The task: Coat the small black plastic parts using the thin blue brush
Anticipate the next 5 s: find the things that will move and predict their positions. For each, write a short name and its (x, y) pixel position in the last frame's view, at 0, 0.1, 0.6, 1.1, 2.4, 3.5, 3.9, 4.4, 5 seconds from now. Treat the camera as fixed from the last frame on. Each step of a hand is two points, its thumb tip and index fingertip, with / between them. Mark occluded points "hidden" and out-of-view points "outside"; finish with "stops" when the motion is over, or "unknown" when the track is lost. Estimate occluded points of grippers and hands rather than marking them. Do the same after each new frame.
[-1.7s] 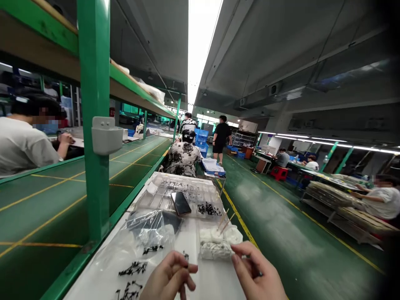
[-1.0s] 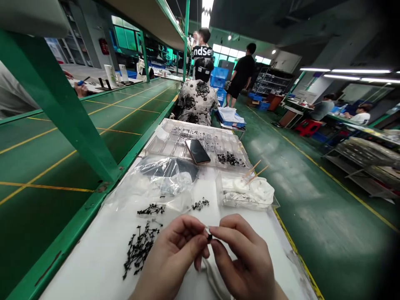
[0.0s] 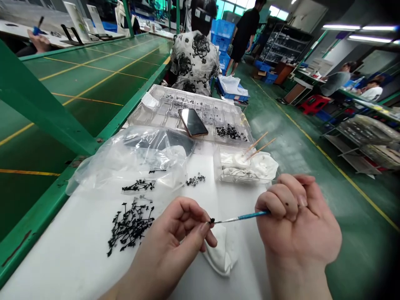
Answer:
thin blue brush: (245, 217) (245, 216) (259, 210) hidden (270, 227) hidden (242, 209) (243, 208) (270, 260)
small black plastic rod part: (211, 222) (212, 222) (212, 222) (182, 195) (207, 224) (180, 197) (167, 188) (179, 199) (194, 214)
left hand: (210, 220)/(203, 221) (210, 220)/(204, 222) (208, 221)/(203, 222) (177, 194)/(171, 192) (200, 225)/(196, 219) (176, 200)/(167, 193) (164, 188)/(157, 181) (173, 203)/(171, 195) (186, 217)/(186, 209)
right hand: (305, 179)/(310, 184) (304, 179)/(309, 184) (321, 181)/(329, 182) (350, 128)/(320, 134) (384, 198)/(399, 215) (218, 190)/(219, 189) (197, 185)/(200, 188) (202, 187)/(201, 188) (210, 234)/(207, 236)

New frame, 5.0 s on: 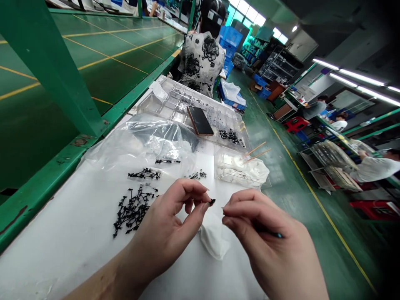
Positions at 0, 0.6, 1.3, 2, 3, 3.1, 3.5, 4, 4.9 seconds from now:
thin blue brush: (279, 235) (266, 228) (275, 245) (269, 249) (258, 234) (258, 240) (276, 238) (270, 233) (262, 198)
small black plastic rod part: (212, 202) (212, 206) (212, 208) (212, 208) (212, 210) (211, 208) (214, 212) (214, 210) (208, 194)
left hand: (206, 203)/(204, 197) (206, 211)/(209, 203) (202, 211)/(208, 205) (201, 212)/(207, 206) (199, 216)/(211, 212) (201, 215)/(207, 209) (207, 209)/(207, 215) (213, 214)/(210, 214) (209, 198)/(206, 202)
right hand: (228, 217)/(226, 219) (216, 213)/(215, 213) (224, 218)/(218, 213) (219, 218)/(210, 206) (216, 216)/(211, 212) (217, 218)/(215, 216) (227, 220)/(227, 221) (218, 221)/(216, 221) (312, 185)/(295, 198)

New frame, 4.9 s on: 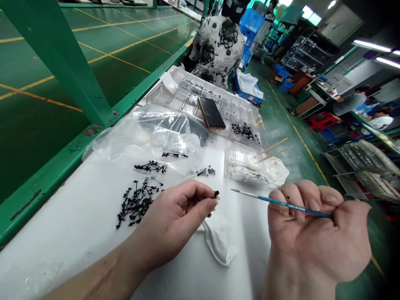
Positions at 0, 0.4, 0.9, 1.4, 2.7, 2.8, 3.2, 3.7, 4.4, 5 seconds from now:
thin blue brush: (281, 203) (270, 208) (268, 206) (291, 201) (291, 243) (282, 239) (260, 225) (267, 227) (266, 257) (265, 273)
white wiping cloth: (219, 240) (219, 240) (219, 240) (219, 240) (219, 240) (219, 240) (219, 240) (219, 240) (219, 240) (203, 223)
small black plastic rod part: (216, 194) (217, 196) (218, 196) (205, 184) (223, 208) (223, 209) (226, 210) (223, 215) hidden hidden
bunch of black plastic parts: hidden hidden hidden hidden hidden hidden hidden hidden (149, 206) (123, 217)
left hand: (216, 199)/(213, 203) (217, 202)/(214, 207) (218, 202)/(215, 207) (203, 189)/(200, 189) (216, 215)/(218, 223) (216, 215)/(219, 224) (212, 214)/(223, 223) (209, 216)/(215, 224) (139, 216)/(154, 200) (130, 209)/(132, 197)
right hand: (356, 194)/(330, 209) (361, 200)/(317, 217) (361, 198)/(313, 212) (373, 200)/(357, 194) (230, 216)/(227, 207) (225, 217)/(221, 205) (224, 213)/(222, 205) (217, 227)/(231, 236) (322, 121)/(303, 134) (213, 242)/(208, 235)

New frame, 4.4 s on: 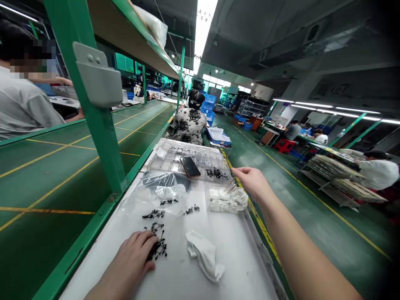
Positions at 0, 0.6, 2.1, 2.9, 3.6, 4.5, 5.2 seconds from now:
thin blue brush: (231, 254) (243, 277) (235, 236) (216, 221) (213, 216) (225, 224) (229, 219)
white wiping cloth: (204, 254) (195, 250) (206, 259) stops
bunch of black plastic parts: (154, 248) (141, 252) (196, 227) (172, 240) (181, 227) (185, 237) (183, 232)
small black plastic rod part: hidden hidden hidden (192, 216) (193, 223) (198, 225) (196, 234)
left hand: (147, 259)/(158, 242) (146, 243)/(145, 238) (198, 223)/(201, 225) (180, 207)/(178, 219) (194, 221)/(192, 231) (194, 227)/(198, 229) (197, 227)/(199, 234)
right hand: (231, 169)/(232, 174) (204, 263)/(200, 261) (209, 236)/(207, 225) (199, 218)/(193, 213) (235, 199)/(228, 199) (211, 223)/(208, 213) (203, 232)/(193, 226)

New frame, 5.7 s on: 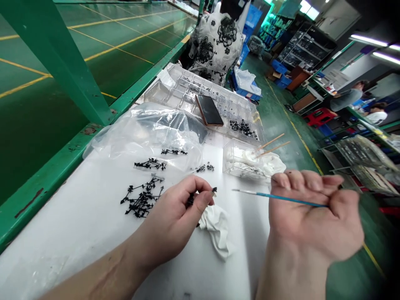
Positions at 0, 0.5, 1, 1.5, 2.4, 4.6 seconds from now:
thin blue brush: (280, 197) (269, 196) (259, 198) hidden hidden hidden
bunch of black plastic parts: (191, 200) (189, 203) (190, 204) (172, 184) (185, 198) (184, 195)
small black plastic rod part: (214, 190) (213, 190) (214, 192) (196, 170) (209, 184) (209, 190)
left hand: (210, 190)/(208, 201) (211, 191)/(210, 201) (211, 192)/(211, 202) (193, 173)/(191, 180) (203, 186)/(206, 193) (208, 188)/(208, 202)
right hand: (346, 187)/(333, 188) (371, 194)/(306, 209) (354, 188)/(298, 208) (231, 164)/(232, 163) (218, 175)/(220, 178) unknown

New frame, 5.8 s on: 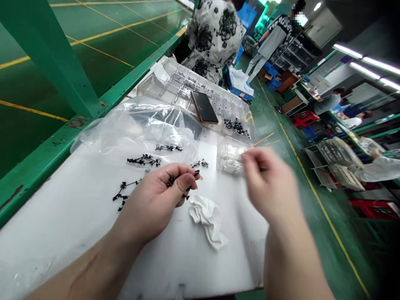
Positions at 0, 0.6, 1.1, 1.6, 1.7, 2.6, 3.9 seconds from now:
thin blue brush: hidden hidden (274, 211) (254, 202) (253, 199) (263, 212) hidden
bunch of black plastic parts: (172, 182) (177, 188) (184, 194) (187, 199) (188, 201) (182, 189) (191, 196)
small black plastic rod part: (196, 173) (201, 178) (208, 185) (209, 187) (211, 188) (224, 192) hidden
left hand: (195, 172)/(192, 181) (197, 178)/(200, 191) (206, 185)/(209, 193) (206, 189)/(210, 196) (205, 191)/(210, 197) (202, 180)/(203, 184) (215, 194)/(216, 195)

